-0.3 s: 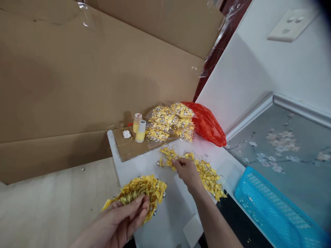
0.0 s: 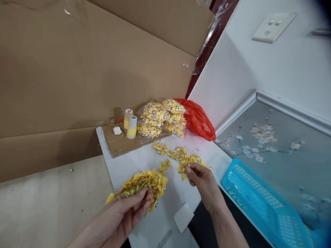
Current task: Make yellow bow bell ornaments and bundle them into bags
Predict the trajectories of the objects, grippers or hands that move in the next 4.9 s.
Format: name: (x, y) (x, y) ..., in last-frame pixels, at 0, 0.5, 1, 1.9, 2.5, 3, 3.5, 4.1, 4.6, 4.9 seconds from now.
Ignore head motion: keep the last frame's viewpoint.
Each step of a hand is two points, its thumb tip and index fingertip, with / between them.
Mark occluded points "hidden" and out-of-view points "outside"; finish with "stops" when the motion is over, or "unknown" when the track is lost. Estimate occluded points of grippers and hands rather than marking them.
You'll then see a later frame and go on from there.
bundle of yellow bow bell ornaments: (140, 187) (157, 195) (155, 195) (137, 190) (139, 191) (148, 192) (159, 211) (159, 215) (151, 197) (152, 193)
yellow bow bell ornament: (183, 171) (173, 215) hidden hidden hidden hidden hidden hidden hidden hidden
yellow bow bell ornament: (164, 167) (164, 167) (164, 167) (167, 168) (187, 176) (198, 201) (175, 231) hidden hidden hidden
yellow bow bell ornament: hidden (160, 175) (160, 175) (160, 175) (179, 181) (188, 189) (192, 188) (192, 188) (192, 188) (195, 190)
left hand: (145, 194)/(148, 187) (164, 205)/(169, 199) (172, 206)/(172, 202) (135, 198)/(140, 189) (143, 199)/(148, 192) (155, 201)/(160, 195) (175, 225)/(172, 220) (178, 232)/(175, 221) (152, 205)/(157, 196) (154, 201)/(160, 194)
right hand: (185, 165)/(184, 171) (181, 205)/(169, 204) (172, 219)/(161, 199) (171, 173)/(167, 169) (194, 171)/(189, 171) (207, 187)/(195, 186) (168, 220)/(174, 221) (168, 221)/(170, 219) (208, 178)/(202, 174) (199, 187)/(193, 190)

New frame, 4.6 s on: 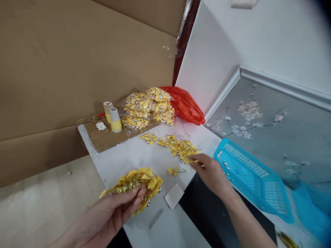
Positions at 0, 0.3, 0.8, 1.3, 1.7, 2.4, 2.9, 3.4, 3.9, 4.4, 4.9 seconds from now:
bundle of yellow bow bell ornaments: (134, 185) (134, 182) (135, 186) (137, 193) (135, 194) (135, 183) (131, 180) (128, 183) (128, 187) (130, 180) (133, 179)
yellow bow bell ornament: (173, 171) (173, 172) (152, 205) hidden hidden hidden hidden hidden hidden hidden hidden
yellow bow bell ornament: hidden hidden hidden hidden hidden hidden (171, 153) (141, 197) hidden hidden hidden
yellow bow bell ornament: hidden hidden hidden hidden hidden hidden hidden hidden hidden (173, 145) (166, 155)
left hand: (136, 193)/(140, 184) (138, 188)/(143, 181) (150, 194)/(151, 189) (153, 202)/(153, 195) (149, 201)/(146, 199) (142, 189)/(145, 185) (137, 186)/(140, 177) (137, 191)/(138, 184) (140, 196)/(139, 189) (133, 185)/(134, 179) (136, 185)/(138, 178)
right hand: (191, 160)/(187, 157) (184, 170)/(179, 173) (159, 201)/(154, 203) (160, 198)/(139, 185) (153, 198)/(139, 181) (154, 169)/(152, 163) (170, 150)/(169, 152) (139, 191)/(134, 185) (143, 192)/(139, 191) (174, 144)/(170, 143) (167, 152)/(166, 155)

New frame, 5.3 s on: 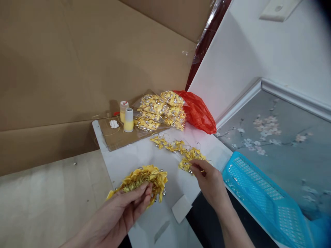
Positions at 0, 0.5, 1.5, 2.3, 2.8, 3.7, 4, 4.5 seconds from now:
yellow bow bell ornament: (185, 165) (182, 173) (155, 201) hidden hidden hidden hidden hidden
yellow bow bell ornament: hidden hidden hidden (184, 160) (189, 169) (159, 200) (157, 201) hidden
left hand: (145, 189)/(148, 182) (146, 188)/(150, 181) (151, 194)/(151, 192) (146, 192)/(148, 188) (145, 191)/(148, 184) (148, 196)/(150, 189) (147, 195)/(150, 187) (148, 193)/(147, 190)
right hand: (192, 166)/(188, 162) (183, 167)/(182, 169) (159, 193)/(148, 191) (184, 162)/(179, 162) (186, 160)/(187, 162) (156, 191)/(151, 193) (153, 192)/(151, 194) (146, 196)/(149, 196)

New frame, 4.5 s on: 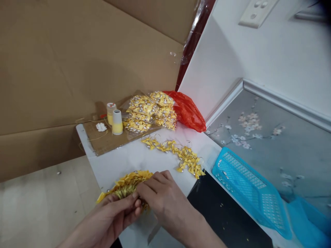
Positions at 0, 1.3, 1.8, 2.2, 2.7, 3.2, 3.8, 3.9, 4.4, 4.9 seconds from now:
bundle of yellow bow bell ornaments: (127, 188) (134, 187) (131, 190) (129, 190) (129, 186) (129, 184) (131, 182) (130, 183) (126, 181) (123, 185)
yellow bow bell ornament: (181, 167) (153, 200) hidden hidden hidden hidden hidden hidden hidden hidden
yellow bow bell ornament: hidden hidden hidden hidden hidden (169, 148) (174, 156) (170, 162) (143, 194) hidden
left hand: (139, 197)/(138, 194) (147, 194)/(148, 189) (150, 194)/(150, 189) (146, 195)/(145, 198) (139, 193)/(142, 188) (130, 188)/(133, 181) (134, 187)/(136, 179) (135, 186)/(137, 179) (137, 186)/(139, 182) (138, 188)/(138, 185)
right hand: (136, 201)/(140, 200) (155, 194)/(144, 193) (155, 203)/(141, 197) (159, 199)/(142, 198) (153, 197)/(137, 189) (167, 143)/(168, 145) (168, 148)/(171, 151) (169, 155)/(172, 157) (149, 179)/(140, 186) (143, 188)/(131, 188)

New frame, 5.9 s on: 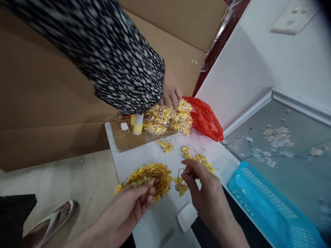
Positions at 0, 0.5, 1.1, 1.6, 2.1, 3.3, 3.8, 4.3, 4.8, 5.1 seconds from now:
bundle of yellow bow bell ornaments: (146, 180) (145, 187) (146, 181) (143, 179) (144, 178) (142, 178) (143, 178) (142, 177) (141, 174) (139, 173)
yellow bow bell ornament: (180, 185) (161, 207) hidden hidden hidden hidden hidden hidden hidden hidden
yellow bow bell ornament: (168, 147) (168, 147) (168, 147) (170, 148) (161, 193) hidden hidden hidden hidden hidden
right hand: (185, 174)/(179, 165) (163, 195)/(149, 179) (174, 153)/(170, 150) (170, 144)/(171, 147) (161, 181)/(153, 184) (159, 183)/(154, 187) (158, 184)/(153, 189) (167, 187)/(157, 180) (176, 139)/(177, 138) (172, 141)/(173, 142)

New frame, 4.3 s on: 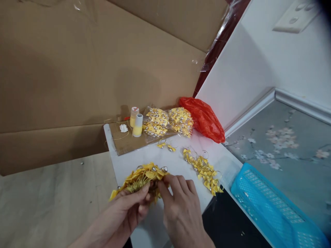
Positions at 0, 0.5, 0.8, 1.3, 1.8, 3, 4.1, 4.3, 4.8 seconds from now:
bundle of yellow bow bell ornaments: (141, 182) (140, 179) (138, 178) (167, 194) (196, 214) (205, 220) outside outside (214, 247)
yellow bow bell ornament: (171, 148) (171, 148) (173, 152) (214, 220) outside outside hidden hidden hidden
left hand: (149, 189)/(150, 184) (141, 183)/(145, 175) (139, 182)/(143, 174) (173, 201)/(176, 195) (203, 221)/(205, 216) (223, 242)/(212, 238) outside outside outside
right hand: (167, 193)/(157, 186) (177, 141)/(178, 140) (173, 143)/(174, 144) (213, 203)/(209, 205) (251, 238)/(242, 236) (228, 247)/(212, 246) outside outside/(210, 243) outside/(212, 240)

